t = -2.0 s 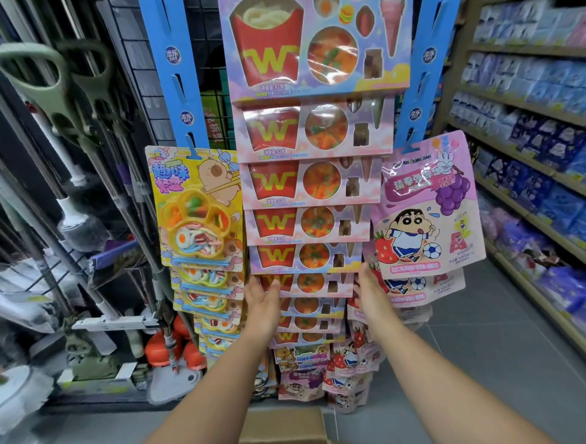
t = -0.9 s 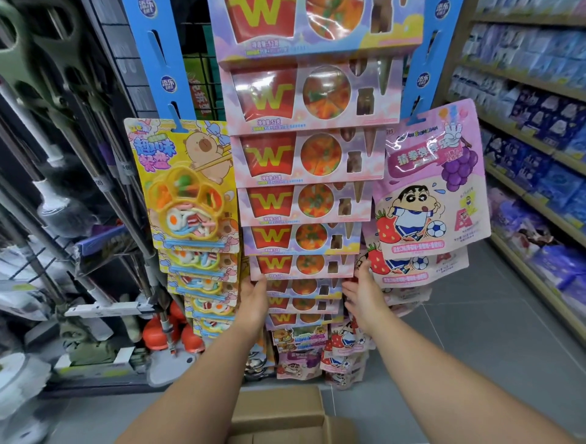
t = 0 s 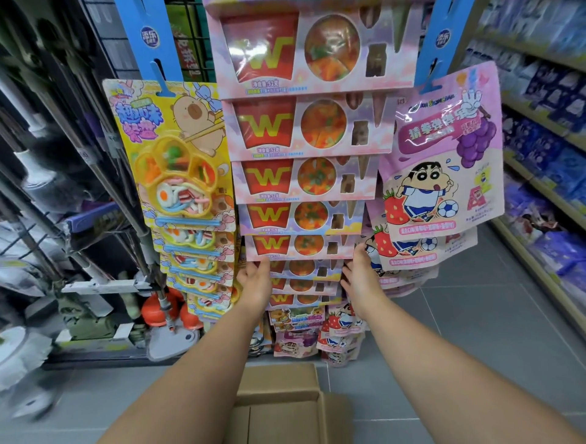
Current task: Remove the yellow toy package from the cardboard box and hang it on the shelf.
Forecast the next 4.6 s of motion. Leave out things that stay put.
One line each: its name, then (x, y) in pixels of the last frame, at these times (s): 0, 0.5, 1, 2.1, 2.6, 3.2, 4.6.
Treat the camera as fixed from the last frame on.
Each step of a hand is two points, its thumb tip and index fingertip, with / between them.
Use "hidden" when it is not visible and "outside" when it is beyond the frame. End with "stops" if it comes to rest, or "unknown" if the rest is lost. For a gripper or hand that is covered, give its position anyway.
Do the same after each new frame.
left hand: (262, 253)/(251, 258) (268, 249)/(255, 260) (265, 259)/(262, 268) (249, 272)/(276, 279) (300, 275)/(307, 292) (389, 224)/(400, 230) (392, 219)/(368, 232)
right hand: (358, 238)/(351, 243) (358, 235)/(351, 241) (353, 257)/(350, 254) (350, 266)/(342, 283) (345, 277)/(338, 279) (467, 198)/(463, 194) (455, 225)/(458, 197)

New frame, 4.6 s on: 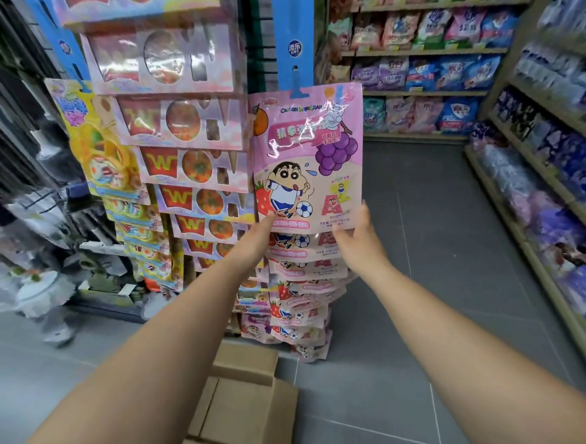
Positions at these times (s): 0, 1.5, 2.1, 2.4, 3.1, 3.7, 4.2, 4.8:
left hand: (271, 210)/(268, 222) (279, 285)/(279, 272) (292, 305)/(281, 281) (294, 303)/(277, 281) (291, 317)/(281, 293) (287, 316)/(275, 296) (274, 327)/(274, 328) (216, 345)/(211, 354)
right hand: (334, 223)/(353, 199) (341, 278)/(343, 248) (327, 285)/(330, 265) (332, 288)/(328, 271) (328, 293)/(328, 279) (320, 317)/(322, 290) (309, 330)/(315, 321) (259, 349)/(258, 351)

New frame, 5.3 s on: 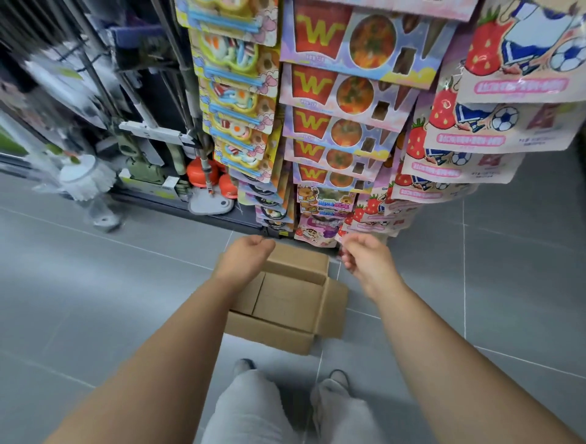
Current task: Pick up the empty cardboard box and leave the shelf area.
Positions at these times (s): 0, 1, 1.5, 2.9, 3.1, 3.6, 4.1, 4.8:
open brown cardboard box: (275, 298) (275, 298) (274, 292) outside outside outside outside outside
left hand: (272, 241)/(258, 252) (238, 288)/(235, 284) (242, 288)/(230, 262) outside outside outside outside outside
right hand: (344, 243)/(341, 240) (294, 311)/(310, 308) (297, 302)/(323, 292) outside outside outside outside outside

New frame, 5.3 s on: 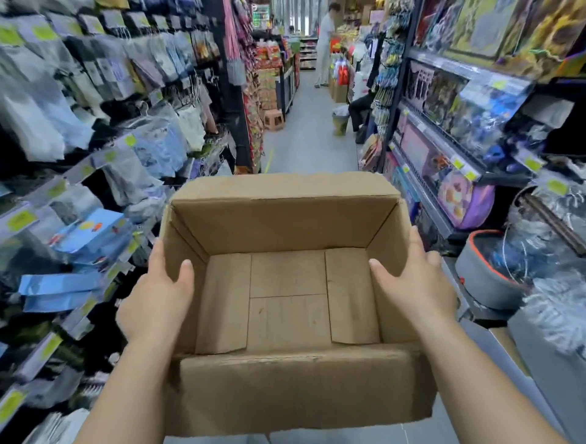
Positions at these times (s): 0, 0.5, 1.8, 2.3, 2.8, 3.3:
open brown cardboard box: (291, 298) (281, 174) (336, 110) (367, 107) (369, 119) (366, 176)
left hand: (186, 259)/(156, 234) (227, 151)/(211, 138) (318, 93)/(314, 87) (358, 88)/(358, 84) (371, 105)/(376, 101) (366, 165)/(370, 161)
right hand: (375, 256)/(417, 222) (337, 159)/(366, 143) (367, 109)/(385, 104) (394, 111)/(412, 108) (380, 128)/(392, 129) (369, 188)/(380, 192)

